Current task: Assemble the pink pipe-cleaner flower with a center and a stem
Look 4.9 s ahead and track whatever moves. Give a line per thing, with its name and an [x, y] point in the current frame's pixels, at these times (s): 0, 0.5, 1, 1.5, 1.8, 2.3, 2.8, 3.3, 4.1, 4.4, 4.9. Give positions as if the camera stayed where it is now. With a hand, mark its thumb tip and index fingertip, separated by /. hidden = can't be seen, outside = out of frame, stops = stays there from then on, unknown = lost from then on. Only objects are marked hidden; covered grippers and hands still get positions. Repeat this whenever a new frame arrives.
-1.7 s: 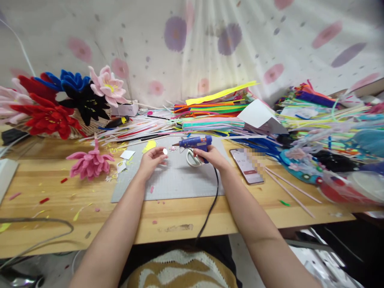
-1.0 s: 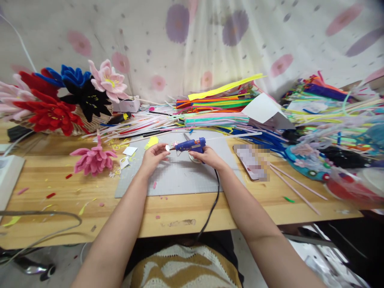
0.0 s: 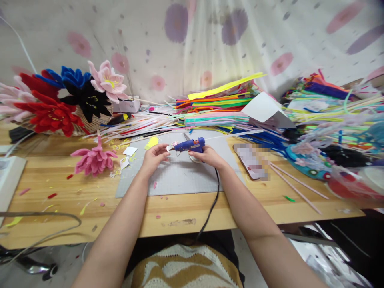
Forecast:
blue hot glue gun: [192, 145] [192, 145] [191, 144] [192, 144] [191, 144] [192, 143] [193, 144] [207, 135] [201, 131] [200, 129] [213, 135]
white-handled scissors: [193, 154] [193, 154] [193, 154] [193, 154] [193, 154] [193, 154] [193, 154] [193, 154] [193, 154] [210, 145] [229, 139]
right hand: [188, 153]/[190, 153] [187, 153]/[188, 152] [187, 153]/[188, 151] [188, 152]/[188, 150] [187, 152]/[188, 149] [188, 152]/[188, 149] [189, 152]/[189, 149] [202, 135]/[199, 141] [194, 132]/[192, 134] [194, 131]/[192, 132] [207, 140]/[207, 140]

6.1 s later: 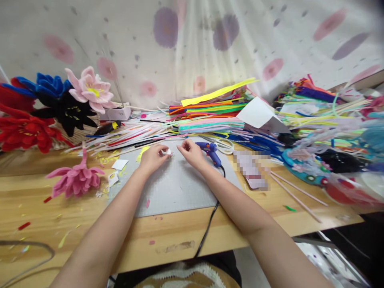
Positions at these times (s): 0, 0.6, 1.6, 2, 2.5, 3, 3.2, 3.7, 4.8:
left hand: [170, 155]/[169, 150] [169, 152]/[168, 148] [169, 153]/[169, 148] [149, 151]/[151, 140] [157, 156]/[161, 141] [162, 159]/[169, 146] [162, 159]/[170, 148] [163, 158]/[170, 149] [160, 159]/[166, 144]
right hand: [178, 146]/[184, 150] [179, 146]/[179, 148] [172, 149]/[173, 151] [172, 151]/[173, 153] [172, 151]/[173, 153] [172, 151]/[173, 153] [173, 151]/[174, 153] [175, 150]/[173, 144] [172, 155]/[169, 150]

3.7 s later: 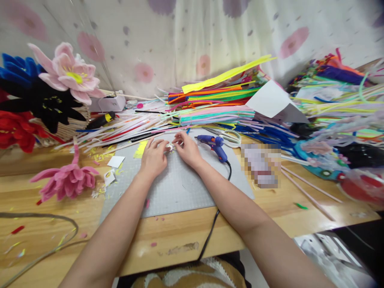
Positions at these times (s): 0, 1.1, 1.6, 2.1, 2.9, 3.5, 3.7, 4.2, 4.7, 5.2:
left hand: [162, 154]/[170, 143] [159, 154]/[165, 138] [159, 155]/[165, 138] [158, 155]/[164, 138] [161, 152]/[161, 136] [164, 151]/[162, 137] [155, 152]/[157, 137] [168, 148]/[162, 136] [170, 148]/[165, 135] [167, 148]/[159, 137]
right hand: [176, 145]/[174, 138] [172, 150]/[169, 144] [173, 149]/[170, 149] [172, 150]/[170, 149] [178, 150]/[177, 141] [173, 152]/[168, 141] [176, 152]/[169, 141] [181, 151]/[176, 138] [180, 149]/[178, 133] [170, 150]/[174, 132]

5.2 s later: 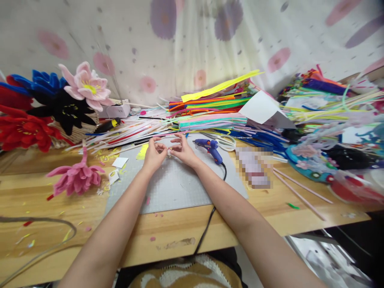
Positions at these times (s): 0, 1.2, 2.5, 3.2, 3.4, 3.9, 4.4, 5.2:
small white round disc: [169, 150] [163, 150] [164, 153] [160, 153] [159, 153] [159, 153] [157, 156] [143, 159]
small pink fringed flower center: [169, 151] [164, 150] [164, 153] [161, 153] [161, 152] [161, 152] [159, 156] [144, 159]
white-handled scissors: [224, 142] [224, 142] [224, 142] [224, 142] [224, 142] [223, 142] [241, 139] [164, 156]
left hand: [168, 150]/[161, 140] [162, 149]/[150, 142] [166, 155]/[153, 146] [162, 154]/[148, 150] [161, 153]/[147, 150] [160, 154]/[147, 151] [159, 157]/[147, 155] [145, 159]/[133, 157]
right hand: [170, 152]/[174, 136] [165, 149]/[173, 136] [164, 153]/[172, 140] [177, 162]/[179, 154] [204, 173]/[206, 171] [227, 143]/[227, 140] [247, 143]/[243, 141] [164, 168]/[171, 146]

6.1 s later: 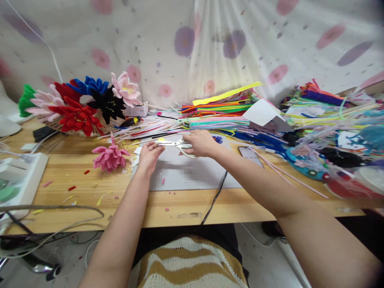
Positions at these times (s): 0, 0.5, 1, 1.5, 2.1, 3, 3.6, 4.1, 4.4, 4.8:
white-handled scissors: [179, 145] [180, 146] [181, 146] [181, 144] [176, 136] [170, 137] [175, 147] [176, 147] [176, 146] [176, 137]
right hand: [180, 154]/[187, 142] [180, 153]/[188, 144] [182, 152]/[189, 144] [181, 152]/[188, 143] [169, 139]/[177, 143] [165, 143]/[172, 142] [174, 152]/[179, 145] [175, 152]/[180, 145] [174, 152]/[181, 147] [174, 142]/[182, 142]

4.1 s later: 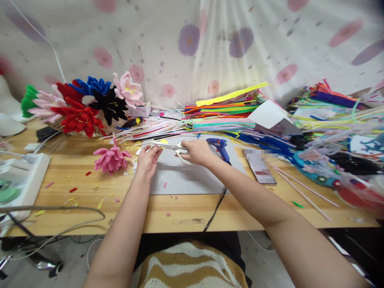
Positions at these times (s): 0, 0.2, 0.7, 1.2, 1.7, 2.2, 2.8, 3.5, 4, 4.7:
small white round disc: [155, 145] [156, 144] [157, 146] [170, 149] [172, 149] hidden hidden hidden hidden [156, 147]
small pink fringed flower center: [155, 146] [156, 145] [158, 146] [170, 149] [173, 149] [174, 145] [178, 147] [172, 148] [173, 148] [156, 148]
white-handled scissors: [178, 150] [178, 149] [179, 140] [178, 135] [182, 137] [184, 135] [186, 136] [181, 137] [182, 142] [183, 151]
left hand: [159, 146]/[150, 146] [159, 146]/[150, 146] [161, 146]/[151, 145] [171, 150]/[159, 144] [173, 150]/[160, 143] [169, 146]/[164, 146] [171, 148]/[163, 144] [171, 148]/[161, 146] [172, 154]/[165, 139] [165, 150]/[155, 144]
right hand: [177, 155]/[183, 148] [176, 154]/[184, 149] [177, 145]/[184, 145] [169, 150]/[176, 141] [172, 147]/[178, 142] [172, 145]/[180, 138] [176, 148]/[182, 140] [170, 149]/[178, 142] [174, 149]/[178, 148] [181, 159]/[187, 152]

